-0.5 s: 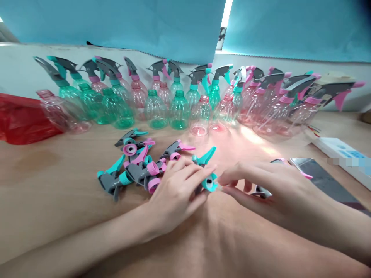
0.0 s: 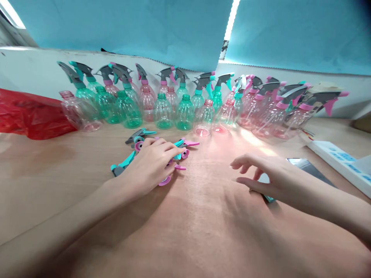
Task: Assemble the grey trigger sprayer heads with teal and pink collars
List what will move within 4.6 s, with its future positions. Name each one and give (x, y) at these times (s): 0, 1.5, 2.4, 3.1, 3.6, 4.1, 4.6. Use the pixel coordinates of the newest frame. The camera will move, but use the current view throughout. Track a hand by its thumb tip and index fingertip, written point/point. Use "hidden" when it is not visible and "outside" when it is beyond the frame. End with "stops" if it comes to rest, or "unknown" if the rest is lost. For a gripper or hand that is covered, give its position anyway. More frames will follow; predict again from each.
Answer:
grey trigger sprayer head with teal collar: (267, 189) (221, 177) (215, 166) (213, 166) (211, 164) stops
grey trigger sprayer head with pink collar: hidden (230, 154) hidden hidden (255, 151) stops
left hand: (176, 160)/(185, 154) (226, 195)/(228, 184) (213, 178)/(217, 168) (206, 179)/(214, 169) (205, 176)/(213, 174) (206, 177)/(212, 171) (205, 178)/(213, 170)
right hand: (238, 180)/(233, 170) (223, 205)/(218, 168) (231, 168)/(238, 171) (219, 171)/(223, 168) (220, 177)/(223, 170) (220, 174)/(222, 170) (221, 173)/(222, 171)

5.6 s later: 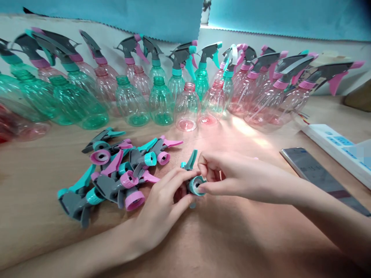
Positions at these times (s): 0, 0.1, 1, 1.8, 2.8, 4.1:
left hand: (192, 192)/(201, 176) (192, 192)/(201, 177) (193, 193)/(203, 191) (194, 191)/(199, 179) (193, 193)/(202, 179) (192, 195)/(203, 184)
right hand: (203, 190)/(208, 183) (202, 191)/(207, 184) (207, 196)/(212, 189) (211, 194)/(219, 210) (207, 187)/(193, 191) (204, 188)/(198, 191)

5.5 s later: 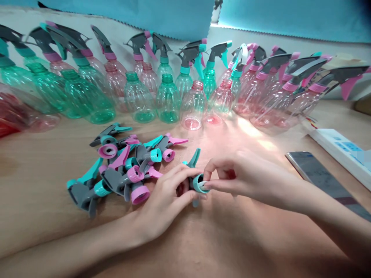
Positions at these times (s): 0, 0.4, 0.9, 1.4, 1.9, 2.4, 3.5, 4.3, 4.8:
left hand: (197, 192)/(210, 173) (200, 189)/(207, 177) (198, 190)/(206, 176) (198, 190)/(207, 172) (200, 192)/(207, 177) (201, 191)/(207, 178) (200, 195)/(210, 176) (210, 201)/(213, 181) (208, 202)/(211, 184)
right hand: (206, 186)/(210, 191) (217, 174)/(220, 177) (212, 188)/(210, 198) (212, 187)/(205, 191) (213, 188)/(210, 188) (214, 182)/(209, 183) (218, 189)/(214, 195) (217, 190)/(212, 198) (212, 190)/(209, 202)

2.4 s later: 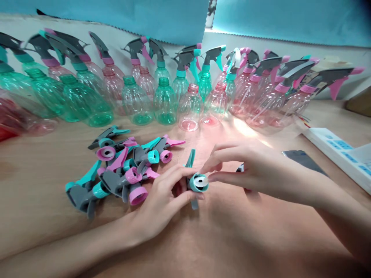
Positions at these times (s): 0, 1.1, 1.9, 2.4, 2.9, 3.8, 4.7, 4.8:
grey trigger sprayer head with teal collar: (195, 180) (194, 182) (197, 185) (196, 186) (198, 188) (197, 184) (142, 158) (142, 158)
left hand: (198, 191)/(203, 178) (197, 194)/(206, 175) (206, 200)/(208, 180) (204, 201)/(207, 184) (203, 202)/(208, 181) (205, 201)/(207, 183) (201, 187)/(202, 166) (230, 188)/(232, 174)
right hand: (209, 181)/(204, 182) (214, 188)/(209, 194) (213, 189)/(208, 197) (207, 189)/(205, 201) (215, 193)/(206, 202) (207, 186)/(203, 194) (271, 163)/(255, 156) (271, 166)/(254, 157)

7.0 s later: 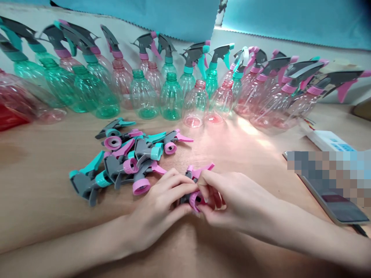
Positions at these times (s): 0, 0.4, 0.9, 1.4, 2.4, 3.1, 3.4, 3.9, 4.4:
grey trigger sprayer head with pink collar: (194, 195) (191, 191) (189, 191) (190, 189) (192, 190) (192, 192) (192, 196) (192, 194) (190, 191)
left hand: (191, 203)/(201, 197) (191, 199)/(202, 189) (188, 199)/(200, 191) (194, 198)/(200, 187) (194, 203)/(202, 189) (191, 203)/(201, 189) (192, 207)/(201, 200) (196, 208)/(204, 193) (192, 201)/(200, 191)
right hand: (205, 202)/(207, 202) (216, 212)/(209, 212) (207, 193)/(202, 197) (211, 195)/(208, 205) (211, 193)/(212, 194) (206, 203)/(205, 201) (210, 204)/(201, 200) (214, 204)/(207, 201) (202, 200)/(189, 192)

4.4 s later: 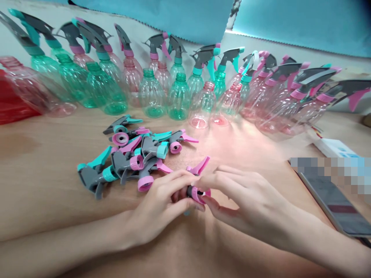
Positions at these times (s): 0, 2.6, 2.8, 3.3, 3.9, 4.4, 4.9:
grey trigger sprayer head with pink collar: (195, 190) (131, 163) stops
grey trigger sprayer head with teal collar: (120, 126) (108, 126) (117, 132) (144, 160) (203, 190) (222, 199) (222, 204)
left hand: (196, 201)/(204, 192) (118, 129)/(117, 121) (127, 136)/(129, 129) (158, 160)/(161, 154) (211, 199)/(207, 193) (221, 210)/(228, 193) (223, 218)/(227, 194)
right hand: (208, 200)/(195, 191) (153, 156)/(151, 142) (157, 161)/(149, 149) (168, 182)/(167, 142) (226, 217)/(209, 186) (234, 195)/(238, 197) (231, 212)/(234, 187)

